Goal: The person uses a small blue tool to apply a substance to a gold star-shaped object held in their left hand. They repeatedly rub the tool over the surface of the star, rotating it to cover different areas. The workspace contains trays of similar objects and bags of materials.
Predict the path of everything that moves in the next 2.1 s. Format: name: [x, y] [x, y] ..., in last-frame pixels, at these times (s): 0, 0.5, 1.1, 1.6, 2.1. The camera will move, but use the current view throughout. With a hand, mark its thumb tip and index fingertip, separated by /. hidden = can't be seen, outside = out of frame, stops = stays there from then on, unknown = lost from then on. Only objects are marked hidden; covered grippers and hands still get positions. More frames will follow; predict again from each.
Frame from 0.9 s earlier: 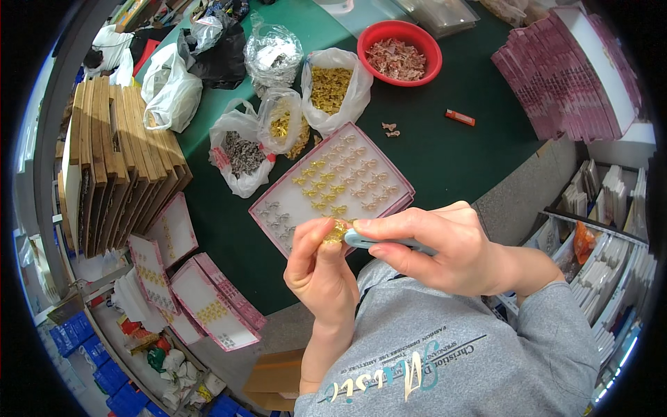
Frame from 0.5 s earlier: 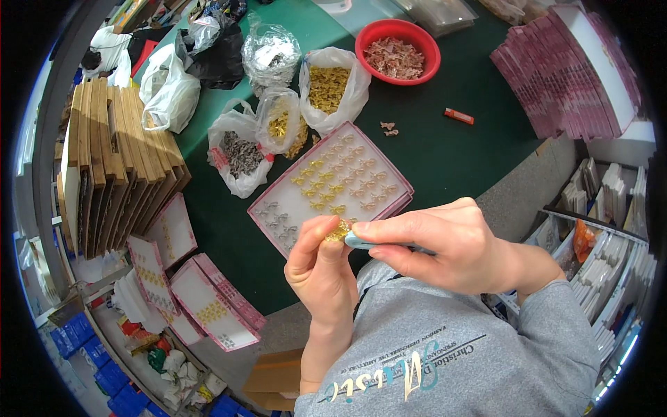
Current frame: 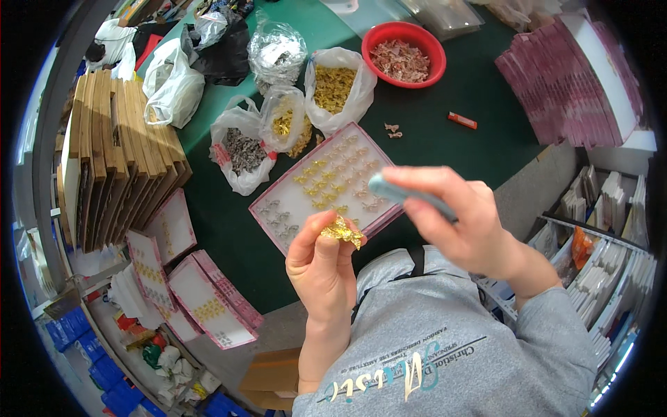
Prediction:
small gold ornament: [343, 231] [368, 240] [368, 220] [365, 224] [361, 227]
small light blue tool: [413, 197] [431, 175] [446, 157] stops
left hand: [325, 239]/[330, 216] [347, 237]/[361, 207] [364, 234]/[360, 212] [358, 236]/[354, 220] [351, 234]/[351, 219]
right hand: [412, 204]/[398, 173] [431, 161]/[429, 142] [382, 209]/[372, 213] [388, 192]/[366, 211] [375, 204]/[365, 219]

